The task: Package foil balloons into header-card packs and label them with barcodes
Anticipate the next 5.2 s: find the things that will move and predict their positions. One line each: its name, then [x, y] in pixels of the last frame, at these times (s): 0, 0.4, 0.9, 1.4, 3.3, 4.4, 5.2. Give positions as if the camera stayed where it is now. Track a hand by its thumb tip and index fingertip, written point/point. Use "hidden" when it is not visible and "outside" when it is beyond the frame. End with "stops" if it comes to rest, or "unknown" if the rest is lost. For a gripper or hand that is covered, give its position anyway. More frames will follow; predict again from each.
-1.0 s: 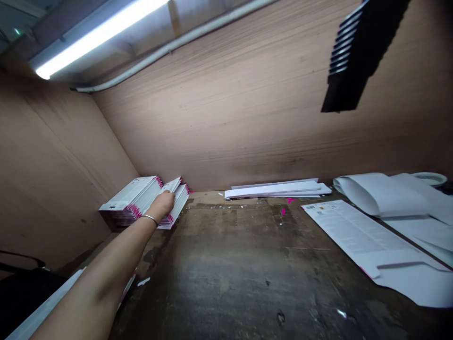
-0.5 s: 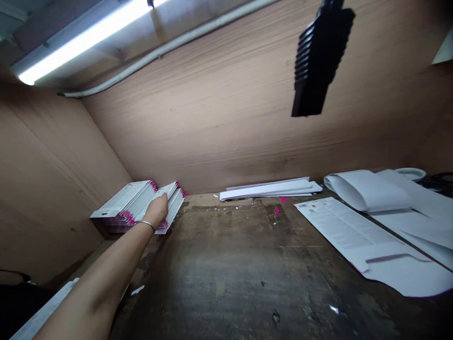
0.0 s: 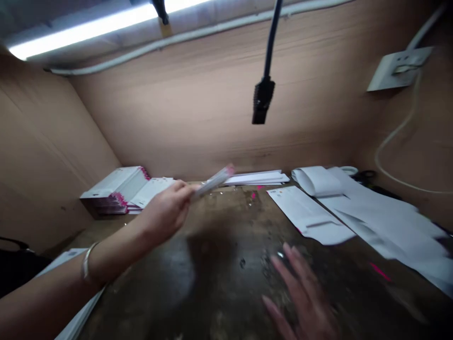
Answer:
stack of pink and white birthday balloon packs: [210, 185] [252, 324] outside [245, 336] [248, 282] outside outside
left hand: [189, 199]/[201, 188] [229, 290]/[238, 271] outside/[238, 323] [224, 328]/[233, 306] [243, 189]/[241, 191] [240, 336]/[236, 336] outside/[238, 293]
right hand: [275, 298]/[276, 265] [257, 297]/[258, 294] outside/[245, 328] [254, 292]/[256, 297] [247, 282]/[239, 267] outside outside

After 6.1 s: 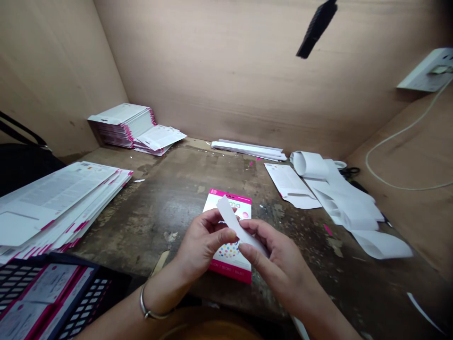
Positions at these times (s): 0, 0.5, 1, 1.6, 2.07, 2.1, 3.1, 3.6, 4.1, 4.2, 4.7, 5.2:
long white paper strip: [253, 245] [255, 243] [248, 235] [262, 242] [264, 242] [264, 243] [237, 238] [298, 219] [290, 208] [248, 225] [287, 234] [264, 231]
long white paper strip: [253, 245] [253, 243] [246, 236] [260, 242] [260, 240] [260, 240] [257, 187] stops
left hand: [239, 232]/[236, 215] [238, 226]/[238, 215] [235, 221]/[238, 212] [222, 208]/[232, 211] [218, 215]/[223, 212] [217, 213]/[223, 214] [212, 213]/[206, 212] [210, 251]/[224, 243] stops
right hand: [240, 244]/[237, 227] [242, 242]/[237, 226] [251, 236]/[240, 223] [253, 245]/[247, 222] [252, 247]/[251, 228] [252, 246]/[252, 231] [230, 202]/[227, 206] [311, 182]/[304, 194] [276, 214]/[277, 218] [252, 216]/[252, 224] [228, 217]/[234, 228] [229, 236]/[221, 224]

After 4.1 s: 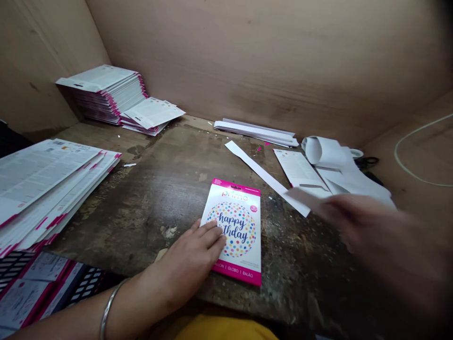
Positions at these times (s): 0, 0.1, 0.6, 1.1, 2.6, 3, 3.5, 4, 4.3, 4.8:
stack of pink and white birthday balloon packs: [232, 228] [232, 228] [231, 229] [231, 229] [237, 246] [237, 251] [254, 236] [239, 237] [237, 240] [233, 238]
long white paper strip: [315, 206] [261, 223] [312, 238] [280, 231] [302, 236] [244, 254] [257, 237] [234, 231] [236, 230] [227, 234]
left hand: [213, 252]/[229, 243] [213, 252]/[227, 242] [216, 251]/[226, 240] [214, 251]/[226, 241] [237, 246]/[222, 217] [230, 247]/[217, 218] [211, 225]/[230, 228] [207, 221]/[208, 222] [212, 229]/[218, 231] [215, 228]/[216, 230]
right hand: [296, 213]/[296, 216] [266, 213]/[265, 222] [236, 212]/[243, 225] [237, 233]/[227, 219] [248, 275]/[261, 243] [273, 253]/[267, 228] [288, 244]/[270, 228] [259, 237]/[249, 226] [249, 233]/[243, 225] [236, 271]/[230, 237]

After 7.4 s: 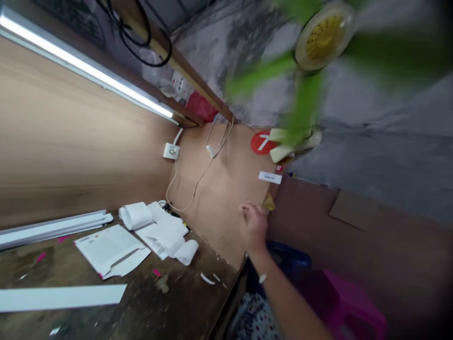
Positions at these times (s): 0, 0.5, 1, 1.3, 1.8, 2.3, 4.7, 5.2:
small white barcode label: [270, 177] [272, 175] outside hidden hidden hidden hidden hidden
right hand: [243, 209]/[238, 208] [270, 174]/[274, 176] [107, 335]/[117, 327] outside outside outside unknown

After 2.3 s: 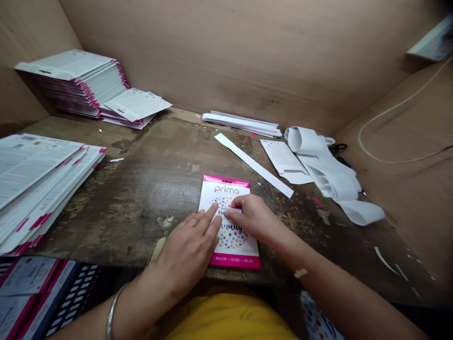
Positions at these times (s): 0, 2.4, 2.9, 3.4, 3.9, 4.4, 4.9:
long white ribbon of barcode labels: [338, 179] [338, 179] [338, 179] [338, 179] [347, 187] [400, 204] [371, 216]

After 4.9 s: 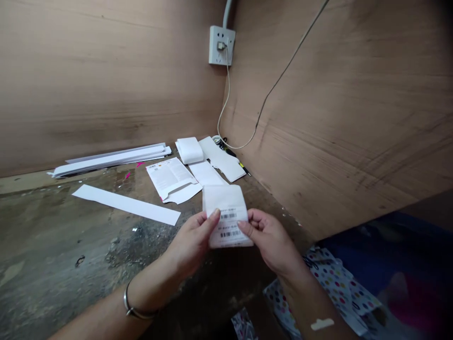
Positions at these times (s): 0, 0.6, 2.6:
long white ribbon of barcode labels: [225, 213] [230, 229] hidden
left hand: [227, 214]/[234, 218] [239, 250]/[241, 239] unknown
right hand: [238, 220]/[236, 221] [232, 241]/[223, 227] unknown

